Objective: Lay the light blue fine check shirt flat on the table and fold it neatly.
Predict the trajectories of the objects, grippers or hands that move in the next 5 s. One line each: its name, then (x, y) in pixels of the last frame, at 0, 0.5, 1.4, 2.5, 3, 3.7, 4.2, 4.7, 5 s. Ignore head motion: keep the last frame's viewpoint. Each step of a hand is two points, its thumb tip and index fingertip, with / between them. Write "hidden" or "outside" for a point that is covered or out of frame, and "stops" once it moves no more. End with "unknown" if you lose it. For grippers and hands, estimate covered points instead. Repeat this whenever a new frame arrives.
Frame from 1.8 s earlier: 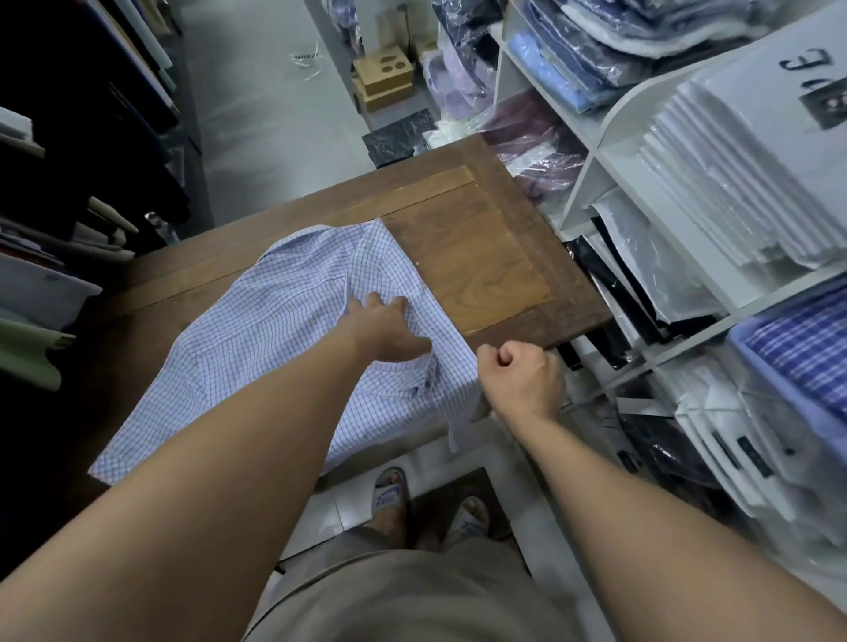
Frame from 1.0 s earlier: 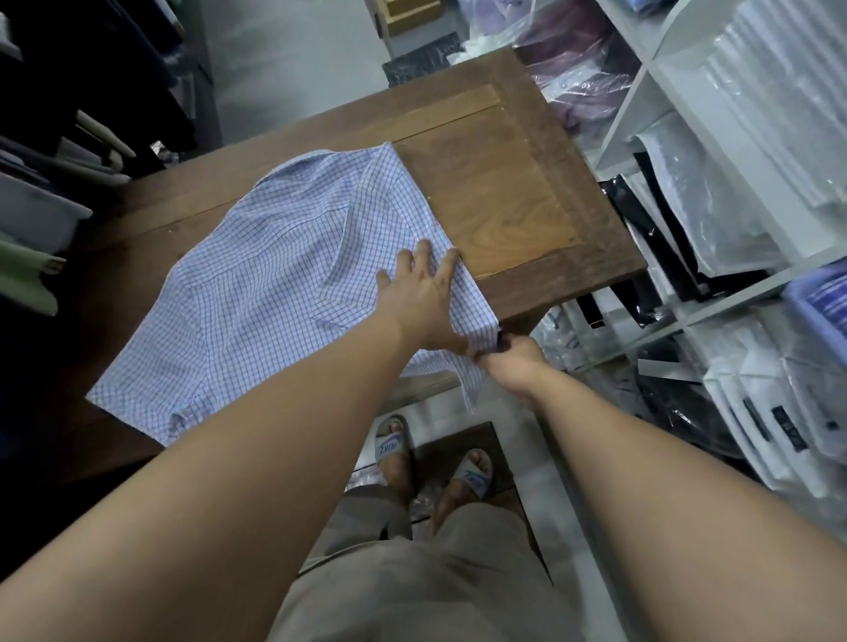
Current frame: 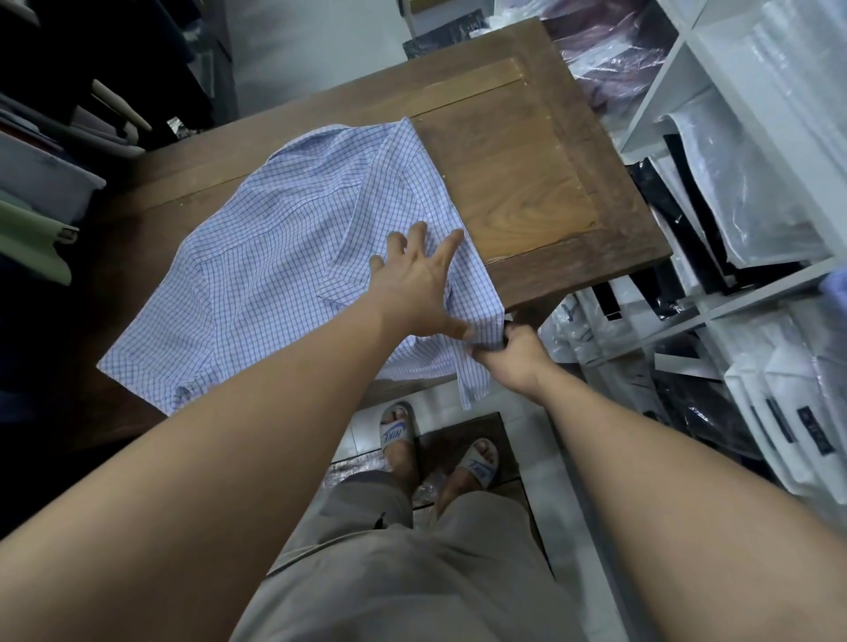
light blue checked shirt: (311, 258) (310, 261) (298, 263) (291, 279) (295, 288) (291, 292) (291, 291) (291, 293) (297, 290)
left hand: (472, 335)/(455, 228) (407, 290)/(415, 279) (446, 316)/(418, 226) (438, 296)/(410, 328) (458, 330)/(452, 352) (416, 342)/(422, 340) (417, 349)/(414, 358) (446, 286)/(437, 292) (424, 324)/(429, 286)
right hand: (467, 346)/(474, 341) (463, 350)/(476, 344) (463, 331)/(473, 329) (468, 330)/(472, 337) (465, 334)/(474, 335) (470, 328)/(466, 331) (465, 323)/(480, 321) (477, 308)/(477, 321) (484, 308)/(478, 327)

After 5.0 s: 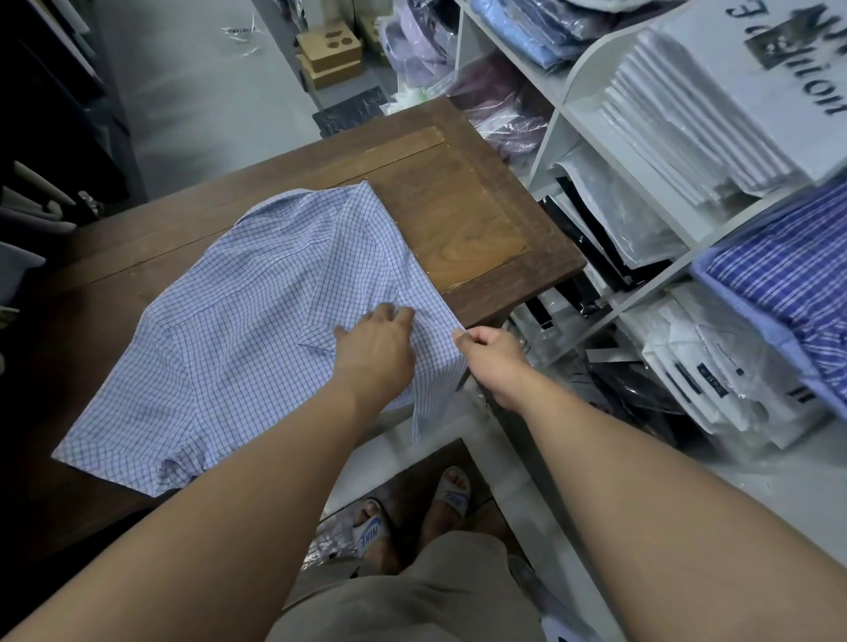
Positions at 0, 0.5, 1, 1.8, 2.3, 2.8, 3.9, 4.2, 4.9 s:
light blue checked shirt: (281, 338) (281, 335) (280, 323) (277, 287) (346, 303) (349, 304) (327, 318) (280, 301) (290, 318)
left hand: (407, 349)/(404, 315) (426, 309)/(401, 298) (379, 299)/(351, 288) (370, 224)/(344, 207) (371, 189)/(372, 200) (369, 193)/(359, 184) (295, 244)/(276, 234) (141, 406)/(89, 416) (144, 397)/(134, 399)
right hand: (455, 327)/(452, 345) (454, 334)/(458, 346) (458, 331)/(469, 347) (419, 311)/(408, 275) (412, 297)/(409, 272) (413, 299)/(415, 270) (365, 281)/(361, 256) (256, 343)/(249, 333) (229, 392)/(237, 373)

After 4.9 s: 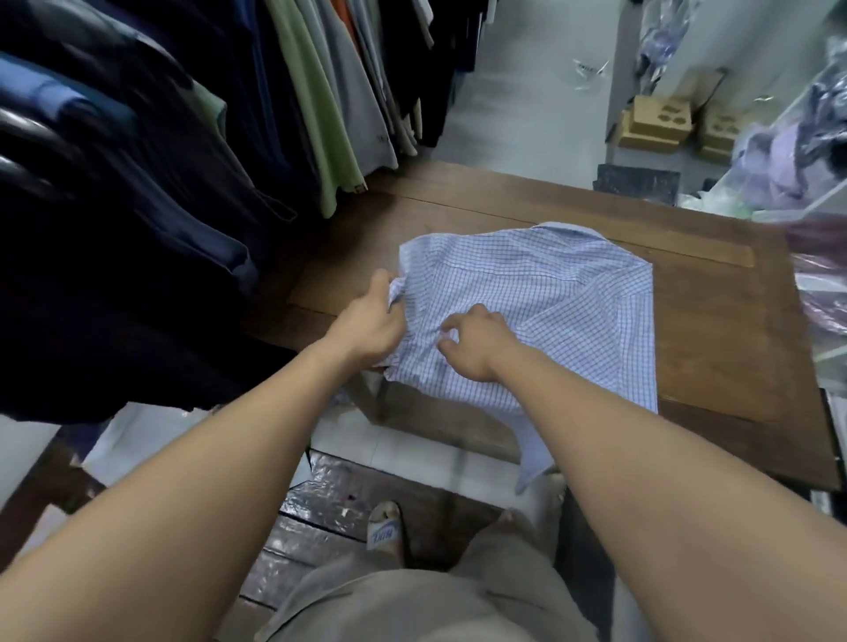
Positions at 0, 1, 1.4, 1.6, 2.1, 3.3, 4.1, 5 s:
light blue checked shirt: (523, 318) (548, 354) (555, 348) (552, 346) (559, 349) (566, 349) (549, 343) (538, 359)
left hand: (401, 297)/(392, 292) (451, 397)/(443, 372) (451, 400)/(438, 392) (442, 414)/(442, 400) (449, 383)/(447, 393) (527, 358)/(513, 337) (459, 322)/(440, 312) (430, 346)/(434, 358)
right hand: (440, 334)/(447, 324) (454, 276)/(462, 288) (488, 273)/(480, 269) (491, 260)/(488, 248) (505, 282)/(519, 256) (498, 303)/(483, 268) (473, 294)/(474, 253) (467, 315)/(462, 286)

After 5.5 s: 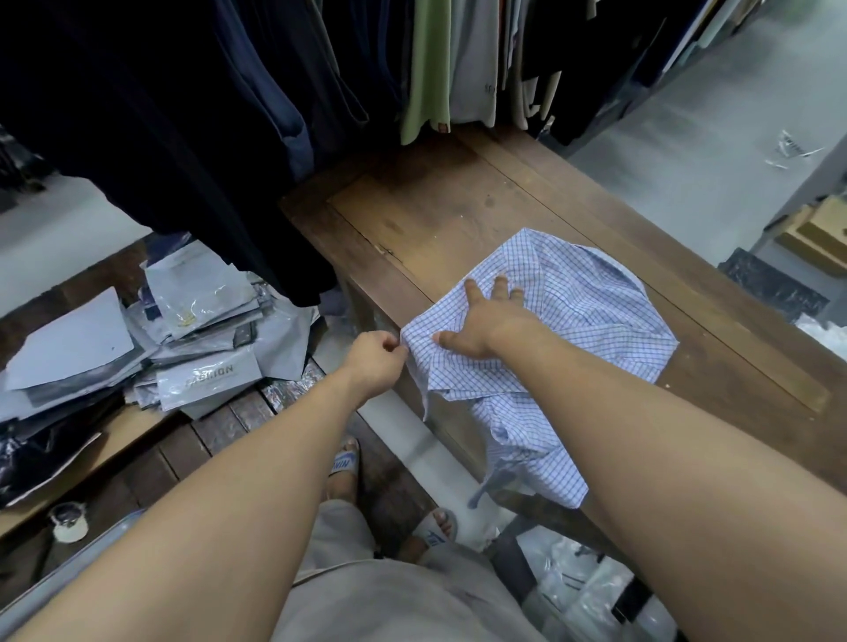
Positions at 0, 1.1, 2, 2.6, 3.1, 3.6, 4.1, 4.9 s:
light blue checked shirt: (513, 377) (514, 381) (519, 377) (534, 376) (523, 352) (536, 356) (530, 361) (535, 364)
left hand: (405, 344)/(404, 356) (418, 357)/(398, 348) (426, 320)/(411, 325) (478, 327)/(479, 306) (507, 375)/(510, 312) (474, 314)/(470, 316) (402, 366)/(394, 347) (425, 391)/(422, 372)
right hand: (434, 334)/(475, 273) (439, 360)/(482, 279) (445, 335)/(474, 280) (483, 307)/(497, 273) (538, 363)/(562, 342) (549, 448)/(569, 489) (488, 507)/(501, 513) (483, 456)/(512, 461)

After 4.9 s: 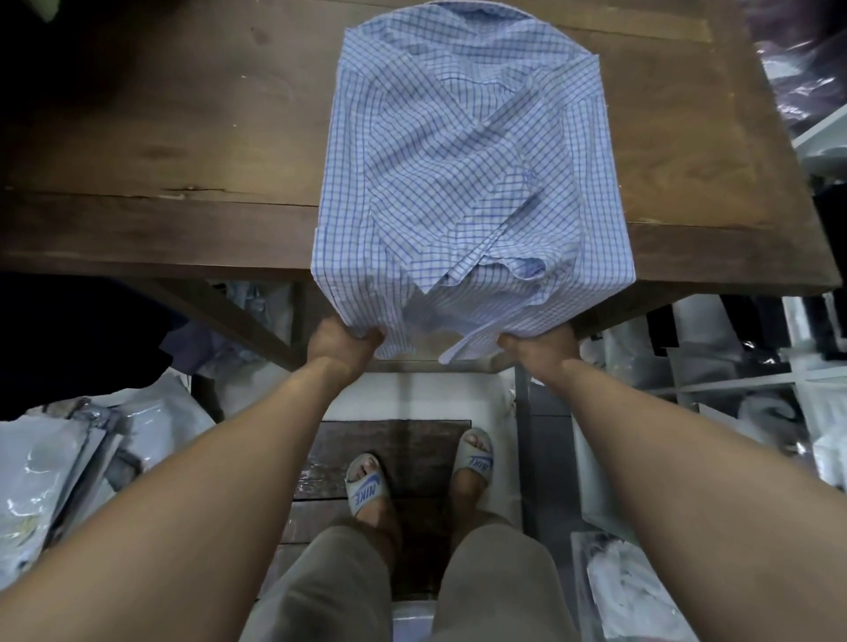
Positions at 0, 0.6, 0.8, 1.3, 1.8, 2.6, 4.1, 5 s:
light blue checked shirt: (470, 199) (467, 237) (463, 255) (493, 266) (480, 171) (478, 180) (467, 112) (466, 115)
left hand: (384, 329)/(362, 317) (381, 391)/(366, 384) (392, 423)/(389, 413) (406, 276)/(367, 295) (364, 126)/(377, 136) (367, 72)/(353, 72) (365, 88)/(299, 87) (338, 172)/(313, 175)
right hand: (489, 336)/(512, 317) (498, 419)/(499, 404) (501, 445)/(491, 432) (583, 309)/(570, 307) (631, 148)/(604, 163) (618, 116)/(602, 135) (588, 143)/(612, 163) (589, 204)/(596, 194)

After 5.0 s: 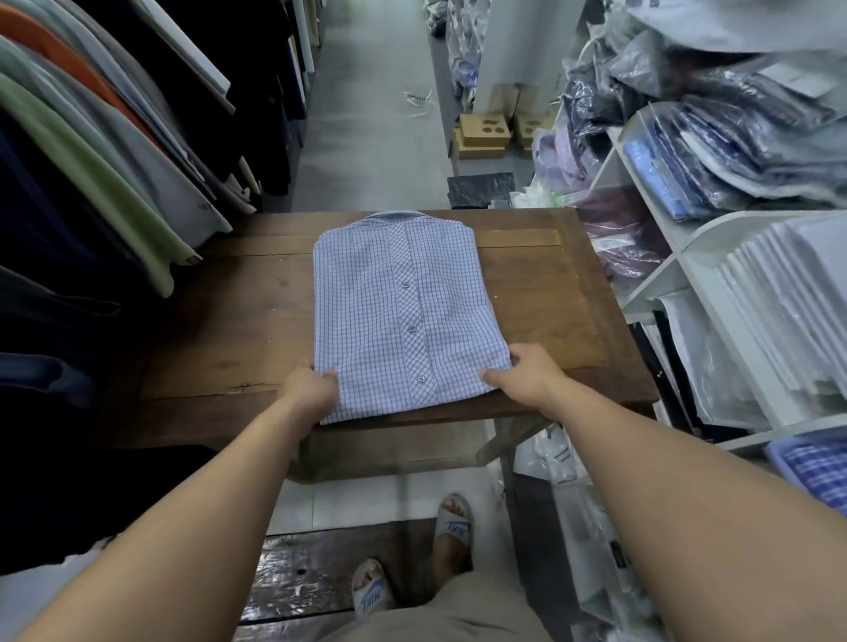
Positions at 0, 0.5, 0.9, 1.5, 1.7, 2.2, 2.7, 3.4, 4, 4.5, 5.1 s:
light blue checked shirt: (406, 318) (408, 318) (407, 318) (408, 321) (412, 321) (412, 321) (412, 321) (412, 321) (412, 309) (402, 315) (401, 299)
left hand: (330, 369)/(316, 366) (329, 385)/(318, 374) (327, 388)/(314, 372) (326, 369)/(302, 348) (390, 359)/(367, 310) (405, 323)/(380, 279) (404, 281)/(389, 248) (404, 269)/(375, 242) (354, 282)/(348, 291) (341, 260)/(354, 253) (333, 232)/(340, 263)
right hand: (478, 372)/(485, 363) (508, 370)/(513, 385) (503, 368)/(512, 382) (494, 371)/(498, 338) (437, 362)/(440, 320) (418, 318)/(421, 281) (414, 280)/(415, 251) (409, 270)/(424, 242) (353, 271)/(373, 280) (388, 254)/(371, 261) (437, 234)/(414, 243)

